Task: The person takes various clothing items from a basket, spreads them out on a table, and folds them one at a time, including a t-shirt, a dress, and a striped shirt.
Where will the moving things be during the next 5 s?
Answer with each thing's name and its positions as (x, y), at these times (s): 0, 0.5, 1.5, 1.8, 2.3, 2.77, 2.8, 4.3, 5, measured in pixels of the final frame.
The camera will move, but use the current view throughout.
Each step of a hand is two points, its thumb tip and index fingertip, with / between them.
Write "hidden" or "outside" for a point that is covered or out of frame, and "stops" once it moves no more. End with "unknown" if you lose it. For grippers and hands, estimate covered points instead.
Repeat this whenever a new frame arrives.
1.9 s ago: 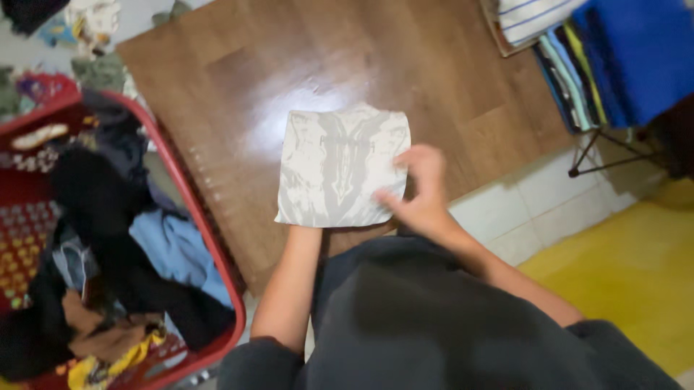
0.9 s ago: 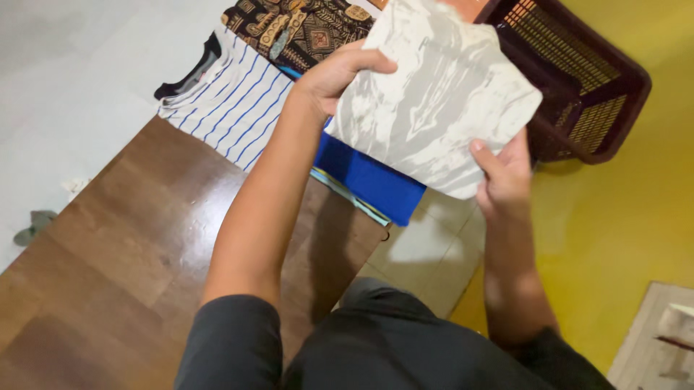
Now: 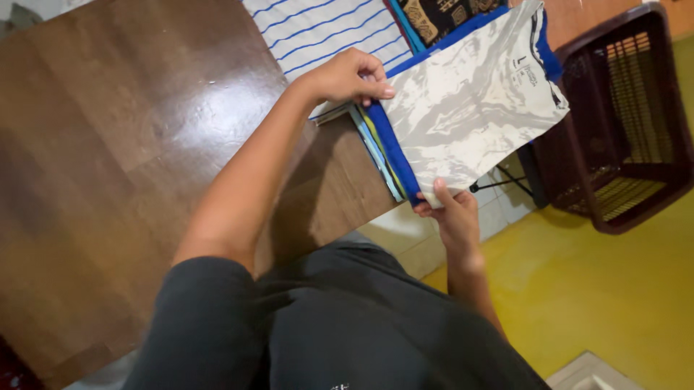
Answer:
folded white and grey marbled shirt: (474, 108) (441, 95) stops
brown t-shirt: outside outside outside outside outside outside outside (82, 251) (76, 273)
left hand: (387, 93)/(375, 91) (312, 103)/(311, 105) outside outside outside outside outside (90, 285)/(105, 276) (105, 271)/(108, 278)
right hand: (437, 180)/(425, 183) (363, 245)/(367, 250) outside outside outside outside outside (139, 121)/(129, 103) (242, 146)/(252, 125)

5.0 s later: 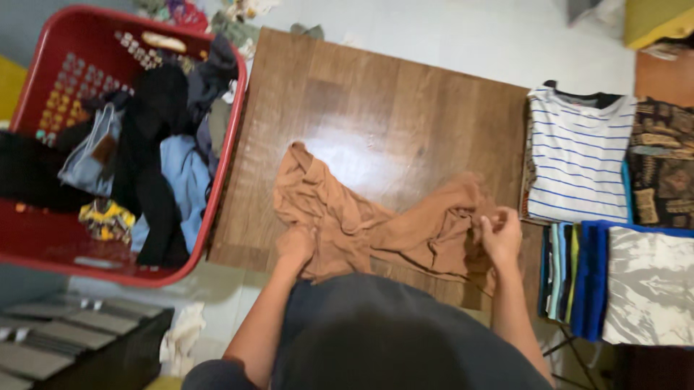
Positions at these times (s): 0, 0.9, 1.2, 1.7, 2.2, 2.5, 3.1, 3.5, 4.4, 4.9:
brown t-shirt: (380, 230) (381, 226) (389, 227) (380, 225) (397, 145) (399, 69) (393, 138) (388, 151) (396, 196) (411, 216)
left hand: (315, 229)/(304, 234) (323, 238)/(323, 246) (339, 259)/(338, 265) (336, 224)/(348, 232) (276, 44)/(293, 42) (277, 71)/(271, 43) (308, 241)/(294, 239) (313, 255)/(296, 253) (325, 259)/(318, 261) (323, 274)/(319, 273)
right hand: (485, 216)/(505, 209) (505, 214)/(502, 216) (463, 263)/(476, 263) (459, 184)/(473, 187) (566, 71)/(563, 68) (665, 122)/(642, 97) (495, 236)/(501, 222) (488, 229)/(506, 233) (526, 264)/(525, 263) (543, 274)/(544, 270)

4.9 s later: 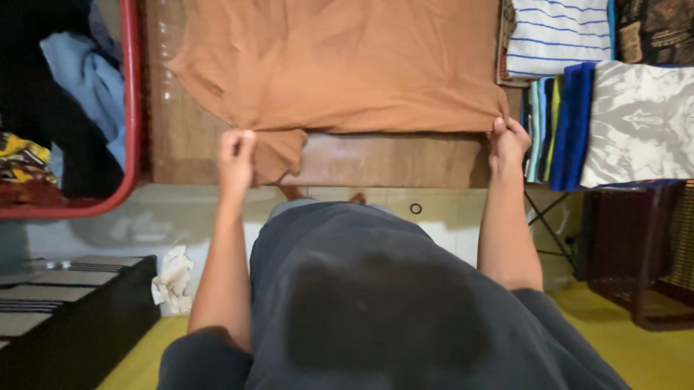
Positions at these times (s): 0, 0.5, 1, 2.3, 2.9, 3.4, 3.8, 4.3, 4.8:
brown t-shirt: (347, 63) (354, 78) (357, 74) outside (307, 32) (297, 34) (305, 36) (301, 23) (310, 31)
left hand: (255, 137)/(253, 138) (254, 175)/(242, 176) (228, 125)/(217, 143) (138, 14)/outside (124, 38)/(133, 42) (149, 46)/(133, 73) (168, 65)/(158, 74) outside/(163, 3) (159, 14)/outside
right hand: (495, 117)/(496, 114) (502, 147)/(502, 144) (503, 146)/(500, 139) (340, 66)/(355, 54) (453, 108)/(447, 111) (426, 49)/(422, 52) (404, 22)/(410, 32) (403, 29)/(394, 42) (440, 8)/(442, 9)

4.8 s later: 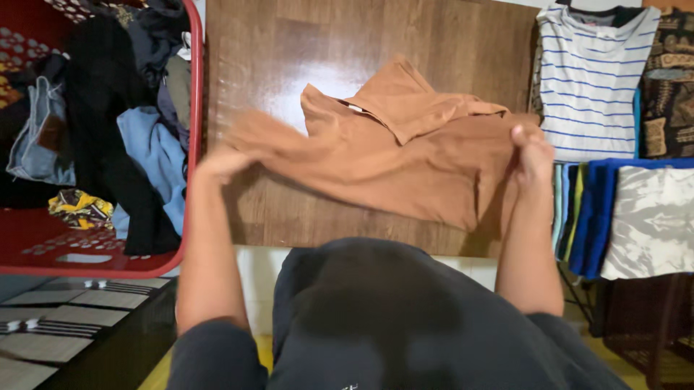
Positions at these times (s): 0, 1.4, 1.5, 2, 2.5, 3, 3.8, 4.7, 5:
brown t-shirt: (396, 152) (375, 105) (376, 117) (375, 118) (377, 115) (365, 130) (375, 148) (368, 155) (375, 170)
left hand: (275, 149)/(271, 125) (202, 64)/(221, 79) (172, 57)/(203, 70) (188, 70)/(192, 99) (205, 81)/(218, 87) (242, 127)/(246, 124) (190, 115)/(196, 114) (212, 158)/(212, 162) (267, 229)/(258, 233)
right hand: (516, 129)/(517, 130) (540, 86)/(532, 90) (576, 78)/(554, 84) (557, 90)/(547, 89) (556, 96)/(544, 103) (489, 141)/(488, 134) (571, 113)/(560, 116) (526, 129)/(525, 125) (501, 176)/(503, 171)

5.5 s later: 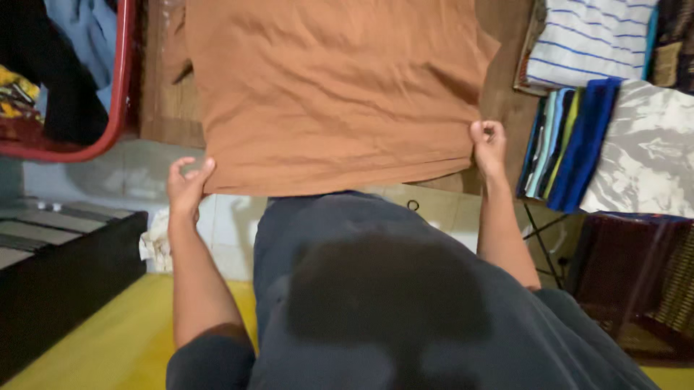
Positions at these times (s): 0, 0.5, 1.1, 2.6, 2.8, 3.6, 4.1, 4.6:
brown t-shirt: (342, 92) (337, 118) (342, 129) (375, 87) (362, 81) outside outside outside
left hand: (207, 164)/(194, 161) (213, 197)/(217, 193) (203, 195)/(201, 191) outside outside outside outside (193, 82)/(188, 76)
right hand: (471, 130)/(474, 127) (465, 168)/(469, 161) (495, 180)/(494, 183) (469, 99)/(470, 113) (458, 59)/(460, 71) outside (453, 23)/outside (441, 127)/(442, 108)

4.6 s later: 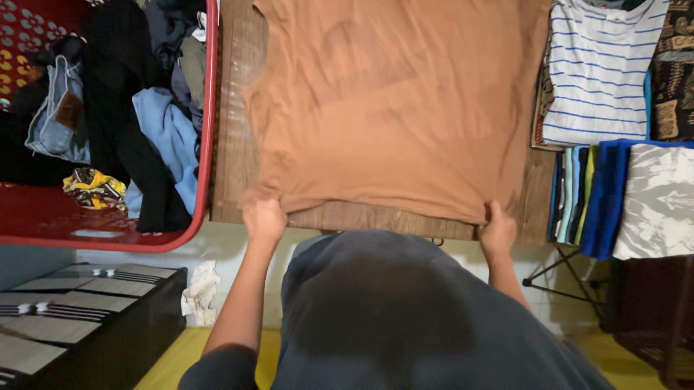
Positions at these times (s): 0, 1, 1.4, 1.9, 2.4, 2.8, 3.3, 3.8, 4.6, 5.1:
brown t-shirt: (390, 108) (389, 134) (379, 128) (348, 107) (347, 102) (353, 110) (381, 145) (402, 175) (411, 162) (408, 164)
left hand: (278, 201)/(274, 196) (264, 174)/(250, 170) (272, 207)/(256, 210) (250, 226)/(248, 224) (267, 230)/(265, 246) (274, 246)/(276, 251) (262, 244)/(264, 238) (340, 218)/(337, 202) (285, 169)/(278, 177) (270, 169)/(265, 176)
right hand: (486, 223)/(486, 207) (501, 242)/(504, 236) (459, 173)/(469, 169) (233, 126)/(219, 108) (228, 114)/(215, 85) (259, 150)/(246, 127) (326, 257)/(313, 247) (442, 226)/(452, 207) (541, 247)/(549, 253) (573, 251)/(566, 250)

